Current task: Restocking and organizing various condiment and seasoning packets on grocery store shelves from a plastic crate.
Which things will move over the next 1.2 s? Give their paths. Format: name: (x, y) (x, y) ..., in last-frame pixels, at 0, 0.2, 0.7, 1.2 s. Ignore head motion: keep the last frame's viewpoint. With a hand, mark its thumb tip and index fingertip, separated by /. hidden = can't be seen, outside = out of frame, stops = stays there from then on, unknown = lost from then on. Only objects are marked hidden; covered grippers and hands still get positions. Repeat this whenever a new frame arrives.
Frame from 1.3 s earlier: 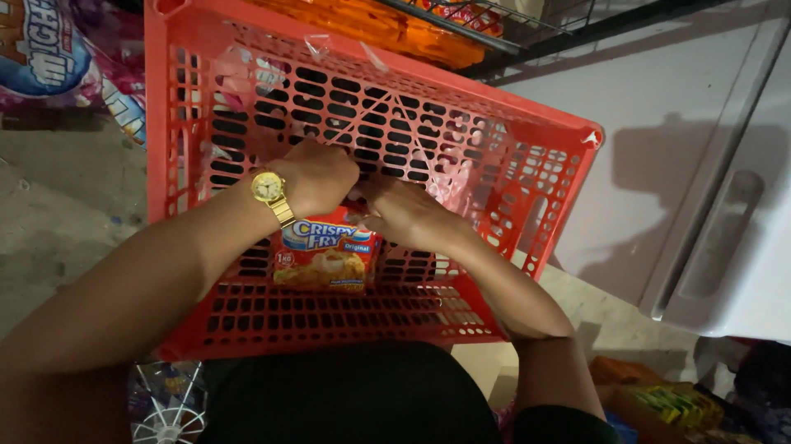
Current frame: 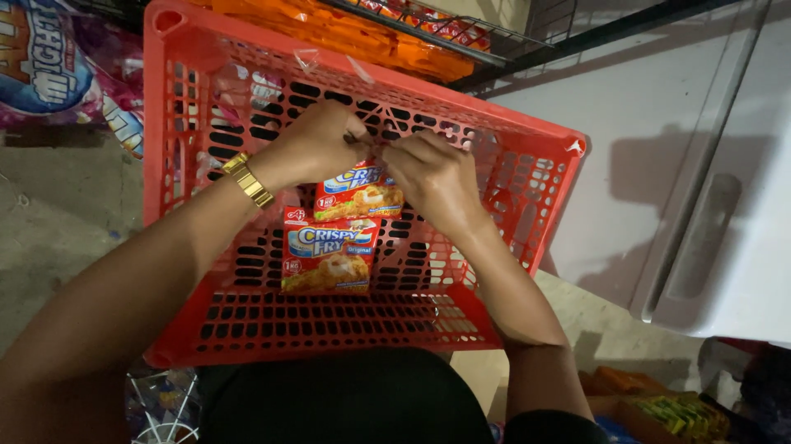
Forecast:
right hand: (392, 163)/(387, 155) (392, 159)/(389, 150) (384, 182)/(389, 149) (393, 155)/(398, 148)

